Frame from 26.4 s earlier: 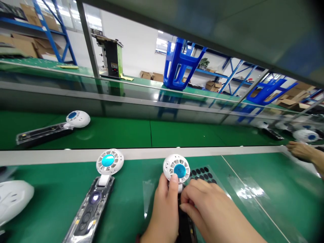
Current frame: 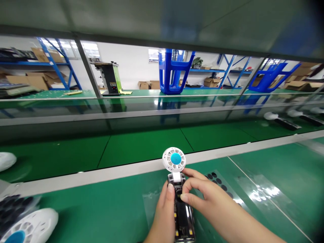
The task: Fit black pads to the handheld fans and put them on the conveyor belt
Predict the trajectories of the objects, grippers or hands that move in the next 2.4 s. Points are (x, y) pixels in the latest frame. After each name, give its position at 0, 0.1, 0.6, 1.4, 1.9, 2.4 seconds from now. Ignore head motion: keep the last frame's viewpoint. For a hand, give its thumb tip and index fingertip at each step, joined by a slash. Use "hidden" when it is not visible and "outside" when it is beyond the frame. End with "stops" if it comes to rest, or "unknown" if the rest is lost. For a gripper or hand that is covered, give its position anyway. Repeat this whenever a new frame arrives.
right hand: (184, 194)/(188, 202) (184, 194)/(188, 202) (185, 191)/(186, 199) (186, 192)/(185, 199) (184, 191)/(183, 181) (185, 200)/(186, 180)

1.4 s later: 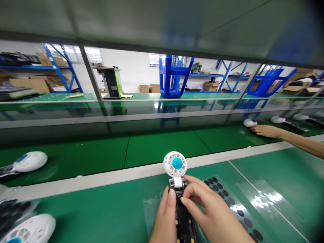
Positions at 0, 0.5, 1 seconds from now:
round black pad: (180, 200) (181, 202) (185, 205)
left hand: (172, 187)/(177, 181) (172, 188)/(178, 183) (175, 193)/(176, 184)
right hand: (187, 197)/(186, 205) (184, 197)/(184, 186) (186, 205)/(186, 185)

